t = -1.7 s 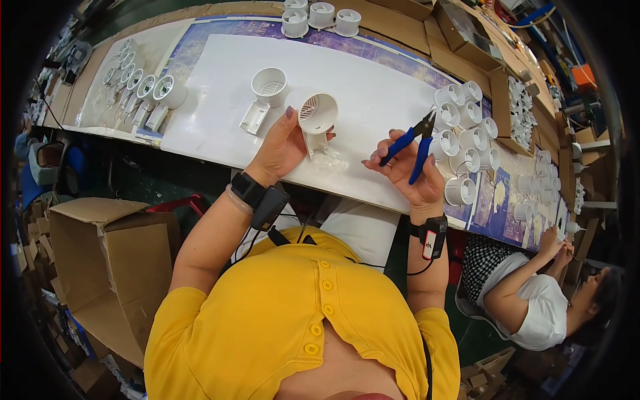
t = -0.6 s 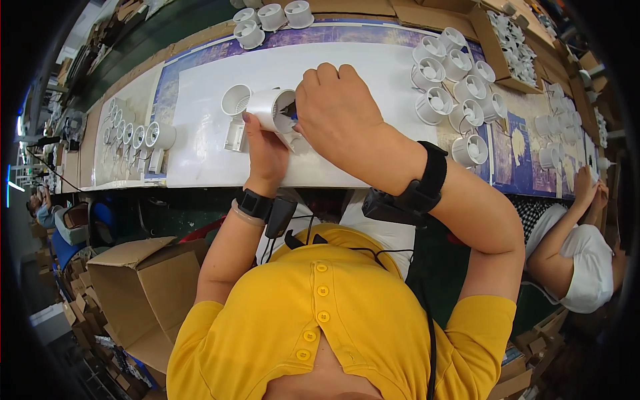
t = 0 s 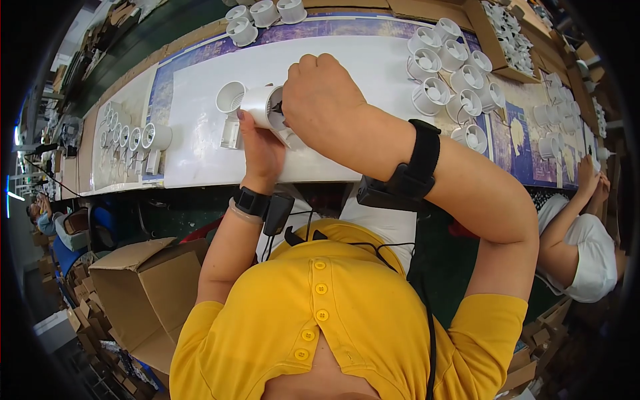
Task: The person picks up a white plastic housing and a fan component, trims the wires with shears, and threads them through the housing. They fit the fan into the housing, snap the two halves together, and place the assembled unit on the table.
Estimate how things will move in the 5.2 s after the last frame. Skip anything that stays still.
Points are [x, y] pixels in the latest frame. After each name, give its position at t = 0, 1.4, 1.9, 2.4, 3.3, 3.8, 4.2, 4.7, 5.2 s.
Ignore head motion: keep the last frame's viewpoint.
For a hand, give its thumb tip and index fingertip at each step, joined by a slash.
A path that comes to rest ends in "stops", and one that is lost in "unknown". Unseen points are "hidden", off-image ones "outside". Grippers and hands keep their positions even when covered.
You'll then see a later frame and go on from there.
white plastic fan housing: [264, 109] [259, 111] [261, 114] [292, 130] [254, 119] [216, 138] [244, 140] [277, 124] [301, 77]
blue-handled wire shears: [279, 107] [274, 111] [313, 110] [367, 135] [362, 122] [326, 158] [310, 165] [309, 112] [330, 54]
left hand: [235, 108]/[266, 88] [238, 109]/[264, 88] [231, 110]/[258, 86] [286, 131]/[275, 90] [224, 108]/[250, 94] [163, 139]/[219, 102] [192, 134]/[245, 110] [230, 117]/[277, 105] [226, 125]/[253, 118]
right hand: [311, 116]/[317, 104] [300, 119]/[302, 113] [321, 124]/[343, 112] [371, 148]/[378, 122] [368, 135]/[374, 105] [330, 174]/[326, 145] [320, 174]/[311, 147] [286, 152]/[294, 92] [300, 83]/[318, 57]

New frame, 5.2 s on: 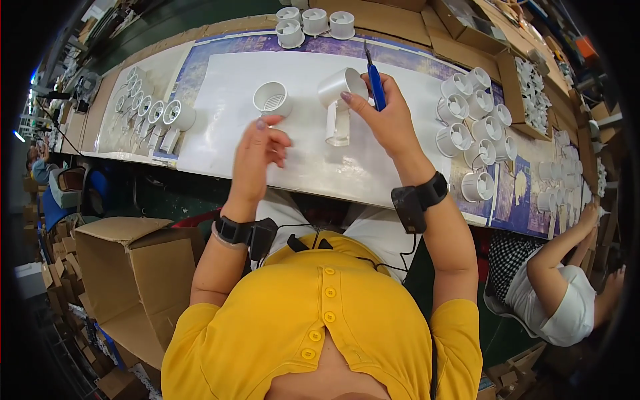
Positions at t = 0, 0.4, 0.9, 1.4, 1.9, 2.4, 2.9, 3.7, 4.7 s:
white plastic fan housing: [341, 95] [330, 82] stops
white plastic fan housing: [271, 102] [271, 102] [296, 127] [320, 139] [340, 144] [326, 143] [308, 130] [276, 123] [264, 118]
blue-handled wire shears: [374, 80] [345, 69] [345, 96] [373, 99] [383, 120] [395, 143] [339, 140] hidden hidden
left hand: [260, 123]/[285, 122] [272, 117]/[243, 97] [284, 138]/[294, 126] [308, 152]/[316, 134] [332, 165]/[321, 117] [287, 121]/[335, 127] [268, 114]/[315, 105] [258, 125]/[280, 109] [241, 117]/[264, 113]
right hand: [341, 101]/[361, 80] [335, 84]/[354, 61] [331, 109]/[338, 96] [361, 109]/[356, 105] [360, 142]/[362, 121] [373, 164]/[380, 125] [350, 160]/[365, 130] [322, 145]/[320, 141] [310, 136]/[317, 129]

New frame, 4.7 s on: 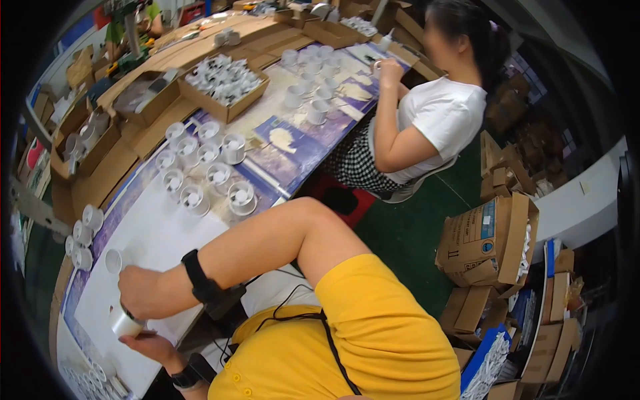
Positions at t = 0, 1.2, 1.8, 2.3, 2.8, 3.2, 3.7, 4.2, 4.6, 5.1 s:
white plastic fan housing: [127, 321] hidden [126, 330] [126, 340] [130, 328] [136, 316] [125, 351] [123, 373] [132, 361] [144, 324]
blue-handled wire shears: hidden hidden hidden [131, 319] [170, 257] [163, 239] stops
right hand: [146, 306]/[144, 298] [146, 305]/[143, 303] [145, 313]/[141, 311] [148, 294]/[134, 292] [185, 257]/[174, 238] [174, 242]/[168, 219] [172, 258]/[155, 244] [202, 322]/[175, 315] [200, 337]/[182, 336] [175, 309]/[162, 301]

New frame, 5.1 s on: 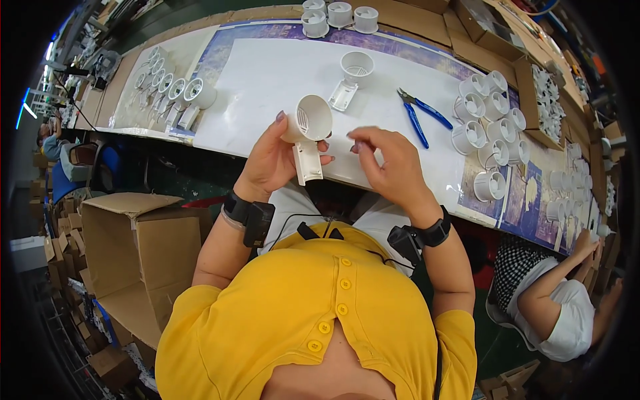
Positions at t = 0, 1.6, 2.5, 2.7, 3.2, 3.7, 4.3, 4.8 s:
white plastic fan housing: [310, 126] [351, 138] [351, 130] [354, 129] [359, 135] [357, 131] [363, 134] [355, 111]
left hand: [278, 115]/[314, 110] [342, 156]/[339, 125] [330, 153]/[320, 95] [324, 140]/[325, 97] [327, 143]/[316, 93] [325, 138]/[320, 93] [331, 144]/[329, 112] [320, 129]/[326, 123]
right hand: [353, 158]/[354, 139] [380, 127]/[370, 110] [373, 147]/[383, 104] [357, 160]/[379, 108] [363, 156]/[378, 111] [362, 160]/[376, 113] [375, 156]/[378, 120] [392, 137]/[377, 112]

